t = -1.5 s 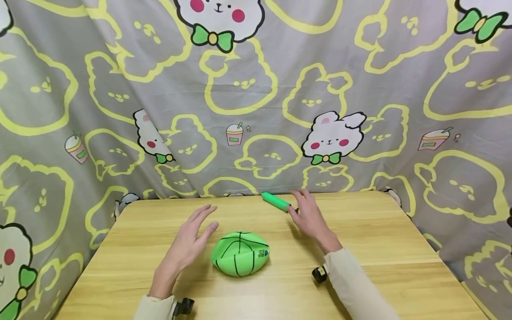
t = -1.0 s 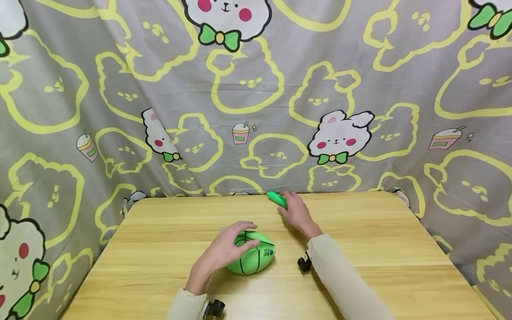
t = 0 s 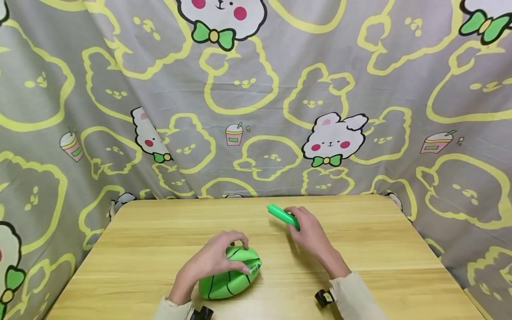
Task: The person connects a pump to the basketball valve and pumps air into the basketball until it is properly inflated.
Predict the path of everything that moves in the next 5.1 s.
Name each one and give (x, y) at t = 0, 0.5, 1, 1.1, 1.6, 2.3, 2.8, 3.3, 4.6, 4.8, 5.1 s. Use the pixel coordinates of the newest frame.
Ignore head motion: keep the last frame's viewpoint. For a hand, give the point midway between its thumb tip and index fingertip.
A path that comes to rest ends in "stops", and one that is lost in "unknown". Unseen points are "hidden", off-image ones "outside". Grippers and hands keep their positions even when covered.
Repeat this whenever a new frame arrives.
green deflated basketball: (230, 273) (229, 279) (226, 253) (225, 252) (223, 248) (220, 240) (222, 240) (223, 237) (212, 236) stops
green hand pump with black plunger: (287, 218) (302, 227) (309, 227) (307, 226) (305, 233) (303, 234) (297, 242) (293, 235) (284, 231) stops
left hand: (250, 263) (257, 264) (248, 237) (246, 235) (242, 236) (236, 234) stops
right hand: (288, 219) (302, 229) (307, 229) (306, 230) (305, 237) (303, 239) (297, 247) (297, 241) (289, 236) stops

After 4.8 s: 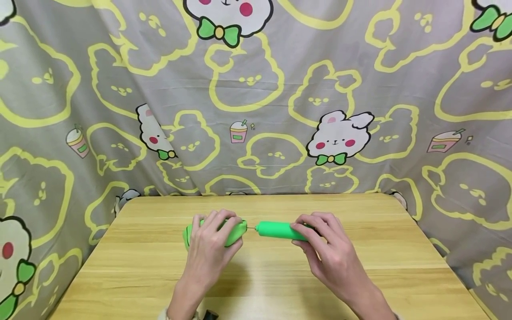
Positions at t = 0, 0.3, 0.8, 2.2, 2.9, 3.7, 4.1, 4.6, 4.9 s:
green deflated basketball: (217, 234) (217, 234) (218, 235) (228, 238) (230, 238) (230, 241) (233, 238) (236, 240) (240, 242)
green hand pump with black plunger: (289, 230) (287, 230) (287, 230) (285, 231) (282, 230) (278, 231) (281, 228) (285, 228) (288, 230)
left hand: (240, 230) (240, 230) (240, 232) (243, 235) (244, 236) (245, 237) (246, 233) (247, 234) (251, 233)
right hand: (293, 235) (292, 235) (290, 234) (287, 234) (283, 231) (279, 232) (284, 230) (288, 231) (291, 234)

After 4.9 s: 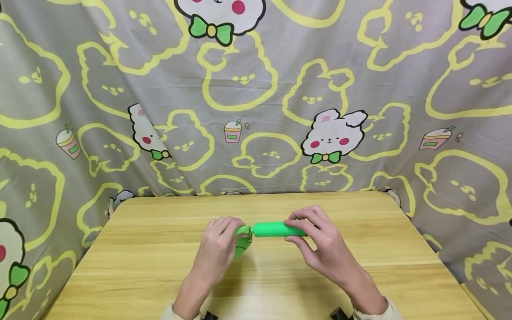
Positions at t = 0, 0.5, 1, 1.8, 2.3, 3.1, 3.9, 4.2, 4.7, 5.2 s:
green deflated basketball: (235, 242) (232, 245) (230, 246) (218, 243) (216, 245) (216, 244) (208, 247) (204, 247) stops
green hand pump with black plunger: (282, 229) (277, 231) (275, 233) (272, 241) (268, 242) (265, 239) (258, 237) (251, 232) stops
left hand: (246, 233) (243, 233) (243, 236) (253, 237) (272, 245) (282, 245) (274, 242) (266, 236) (264, 234) (261, 234)
right hand: (286, 232) (281, 233) (278, 237) (283, 246) (281, 249) (287, 250) (296, 252) (307, 249) (319, 242) (317, 242)

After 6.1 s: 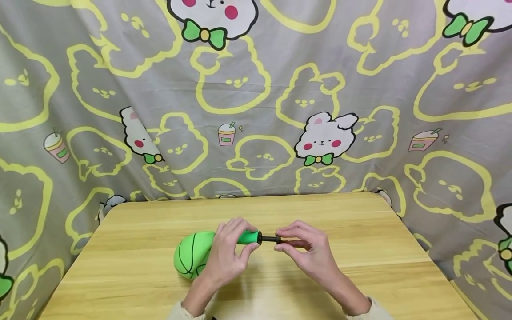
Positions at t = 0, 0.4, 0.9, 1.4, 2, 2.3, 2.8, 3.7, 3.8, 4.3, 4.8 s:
right hand: (276, 243) (270, 243) (273, 247) (295, 244) (300, 240) (291, 242) (273, 245) (278, 243) (279, 243) (292, 241) (299, 237)

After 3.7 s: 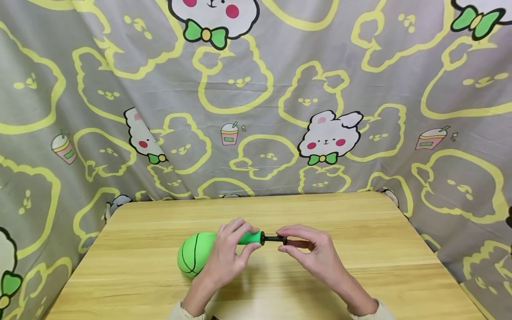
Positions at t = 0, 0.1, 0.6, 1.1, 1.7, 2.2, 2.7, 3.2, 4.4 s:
right hand: (280, 243) (281, 243) (295, 241) (302, 238) (288, 242) (277, 247) (273, 249) (284, 246) (295, 242)

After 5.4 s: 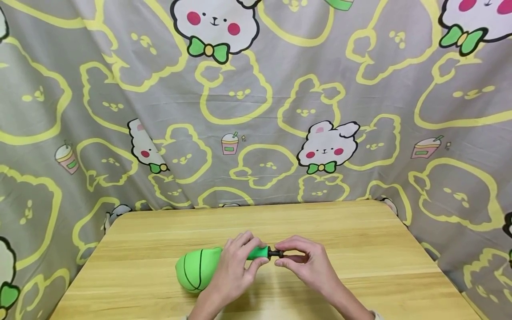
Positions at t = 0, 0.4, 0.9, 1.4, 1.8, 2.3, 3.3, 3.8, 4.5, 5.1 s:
green hand pump with black plunger: (254, 253) (253, 252) (246, 247) (242, 244) (242, 244) (245, 247) (252, 254) (250, 250) (243, 243) (245, 246)
left hand: (268, 258) (268, 257) (260, 251) (255, 246) (255, 247) (259, 251) (268, 259) (263, 255) (254, 247) (258, 249)
right hand: (276, 258) (279, 255) (289, 247) (301, 241) (302, 241) (292, 246) (276, 256) (283, 253) (305, 244) (302, 245)

